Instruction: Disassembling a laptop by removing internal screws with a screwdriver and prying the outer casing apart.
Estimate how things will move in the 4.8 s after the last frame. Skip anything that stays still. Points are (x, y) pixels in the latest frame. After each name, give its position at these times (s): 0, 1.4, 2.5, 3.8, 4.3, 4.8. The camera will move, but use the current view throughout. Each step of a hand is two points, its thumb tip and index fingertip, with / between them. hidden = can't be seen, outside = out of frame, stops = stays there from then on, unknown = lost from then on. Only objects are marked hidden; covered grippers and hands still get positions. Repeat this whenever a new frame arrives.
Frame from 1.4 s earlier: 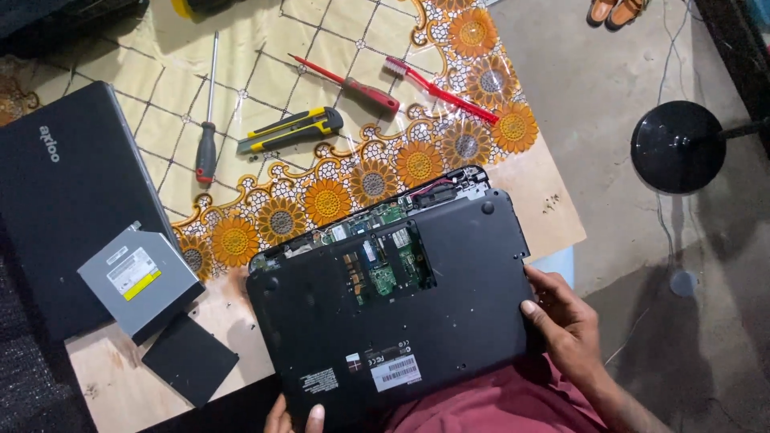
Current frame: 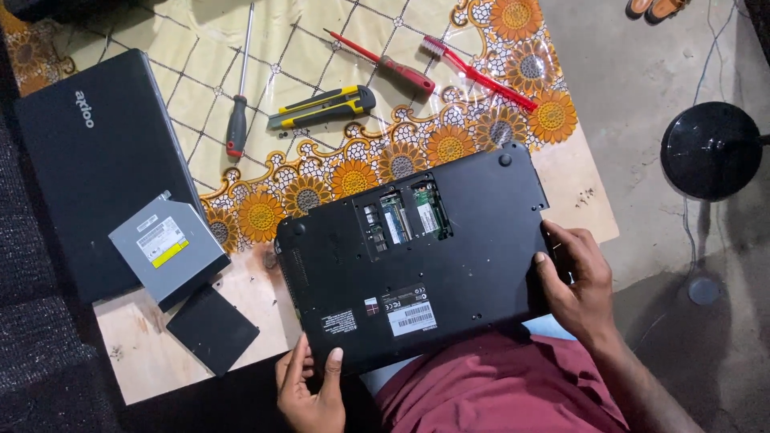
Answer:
black laptop with open memory bay: (415, 259) (425, 262) (421, 262) (424, 266) (427, 255) (432, 266)
left hand: (338, 352)/(304, 337) (341, 363)/(307, 347) (333, 257)/(286, 232) (344, 250)/(307, 221) (340, 250)/(303, 220) (341, 245)/(291, 218)
right hand: (541, 255)/(546, 222) (540, 259)/(544, 225) (541, 263)/(543, 231) (524, 175)/(524, 149) (518, 170)/(515, 153) (511, 169)/(510, 144)

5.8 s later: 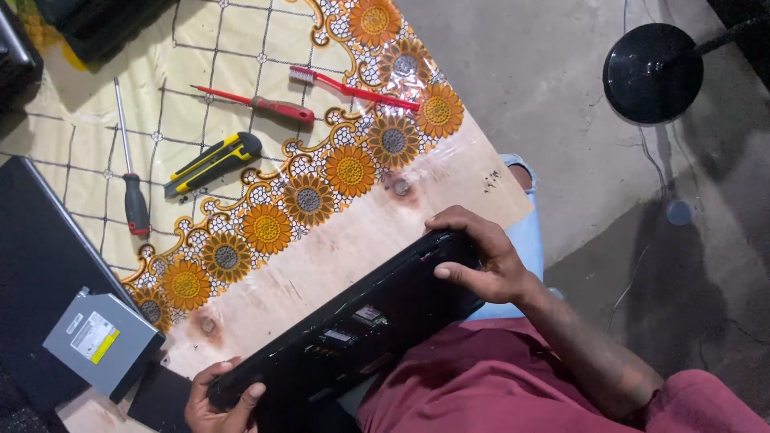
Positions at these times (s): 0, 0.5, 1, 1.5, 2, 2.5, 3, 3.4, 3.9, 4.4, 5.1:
black laptop with open memory bay: (351, 331) (355, 346) (360, 358) (359, 370) (356, 367) (349, 361) stops
left hand: (261, 381)/(229, 369) (262, 397)/(231, 390) (281, 399)/(260, 388) (348, 376)/(325, 372) (346, 375)/(320, 365) (312, 390)/(305, 379) (312, 390)/(312, 379) (311, 396)/(291, 382) (294, 388)/(283, 384) (292, 386)/(293, 384) (300, 387)/(289, 392)
right hand: (437, 268)/(431, 226) (438, 275)/(442, 244) (428, 308)/(425, 266) (430, 322)/(430, 285) (424, 315)/(427, 282) (423, 310)/(424, 273) (422, 310)/(423, 273) (424, 312)/(428, 274) (423, 304)/(425, 269) stops

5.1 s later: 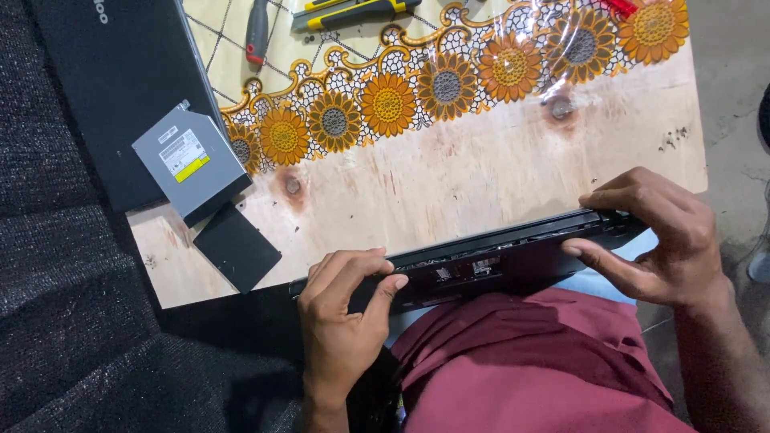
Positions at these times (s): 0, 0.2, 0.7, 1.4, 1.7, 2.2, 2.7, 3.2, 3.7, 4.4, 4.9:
black laptop with open memory bay: (463, 266) (463, 265) (466, 270) (459, 255) (455, 244) (455, 245) (452, 252) (451, 260) (452, 264) (451, 268) (455, 308)
left hand: (402, 275)/(392, 275) (403, 273)/(390, 274) (405, 288)/(401, 265) (398, 255)/(390, 259) (390, 239)/(392, 233) (390, 230)/(387, 221) (391, 239)/(384, 227) (345, 286)/(327, 255) (318, 303)/(311, 272) (307, 310)/(312, 271) (308, 382)/(319, 338)
right hand: (565, 243)/(585, 205) (566, 245)/(586, 207) (571, 251)/(584, 213) (482, 247)/(449, 233) (477, 226)/(439, 211) (457, 220)/(459, 200) (441, 230)/(460, 212) (448, 245)/(466, 224) (450, 257)/(472, 234) (459, 261)/(482, 235) (511, 319)/(532, 284)

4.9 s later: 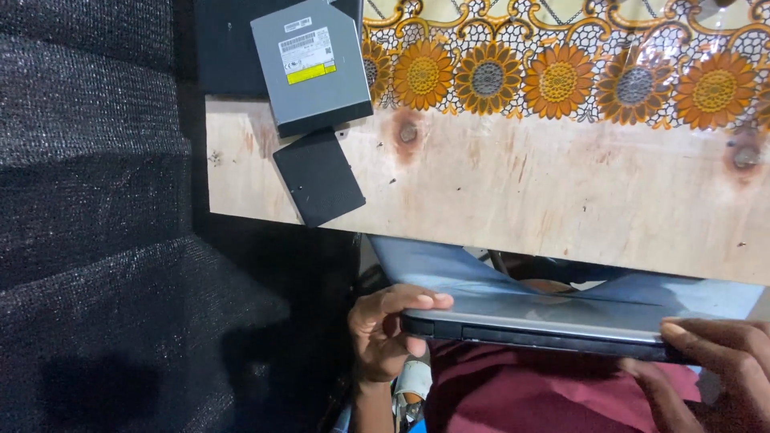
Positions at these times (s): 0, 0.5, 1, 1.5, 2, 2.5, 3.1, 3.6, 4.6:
black laptop with open memory bay: (596, 327) (599, 328) (602, 305) (620, 309) (631, 309) (623, 298) (591, 297) (610, 273) (707, 363)
left hand: (418, 351)/(429, 307) (431, 339)/(433, 305) (417, 310)/(430, 280) (484, 316)/(465, 281) (488, 309)/(467, 282) (438, 302)/(436, 267) (431, 281)/(419, 246) (422, 204)/(414, 180) (744, 383)/(704, 307)
right hand: (623, 355)/(671, 329) (628, 352)/(675, 333) (620, 328)/(664, 297) (586, 318)/(642, 297) (584, 313)/(643, 295) (633, 322)/(672, 272) (709, 302)/(738, 276) outside (765, 369)/outside

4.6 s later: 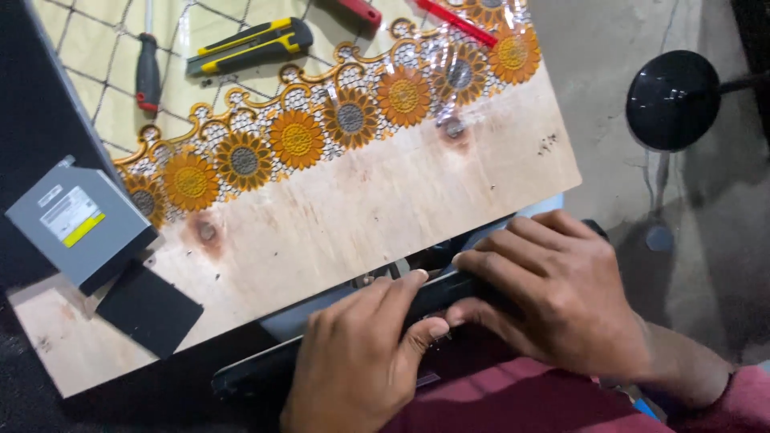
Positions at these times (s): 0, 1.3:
black laptop with open memory bay: (421, 322) (486, 316)
left hand: (447, 324)/(424, 273) (462, 316)/(424, 300)
right hand: (441, 310)/(460, 263) (542, 306)/(557, 251)

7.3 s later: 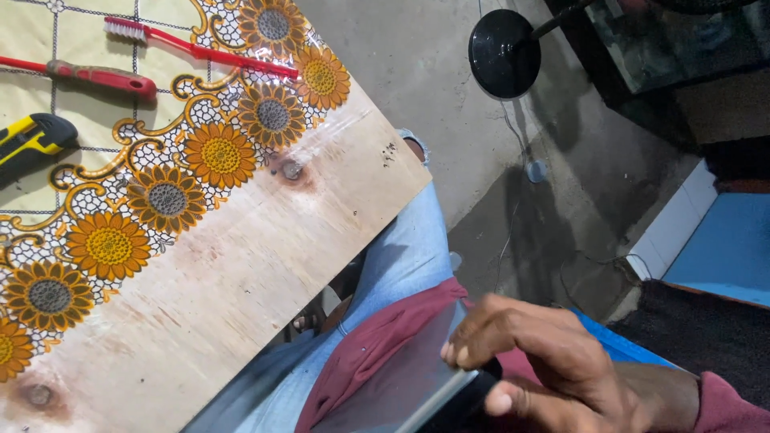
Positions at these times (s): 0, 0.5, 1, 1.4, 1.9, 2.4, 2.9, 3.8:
black laptop with open memory bay: (403, 387) (328, 384) (316, 377) (321, 374) (320, 391) (323, 402) (322, 395) (305, 383)
right hand: (490, 395)/(463, 369) (396, 349)/(393, 291) (382, 326)/(381, 280) (377, 321)/(376, 277) (385, 329)/(389, 297) (401, 353)/(414, 335) (388, 353)/(406, 308) (342, 271)/(335, 243)

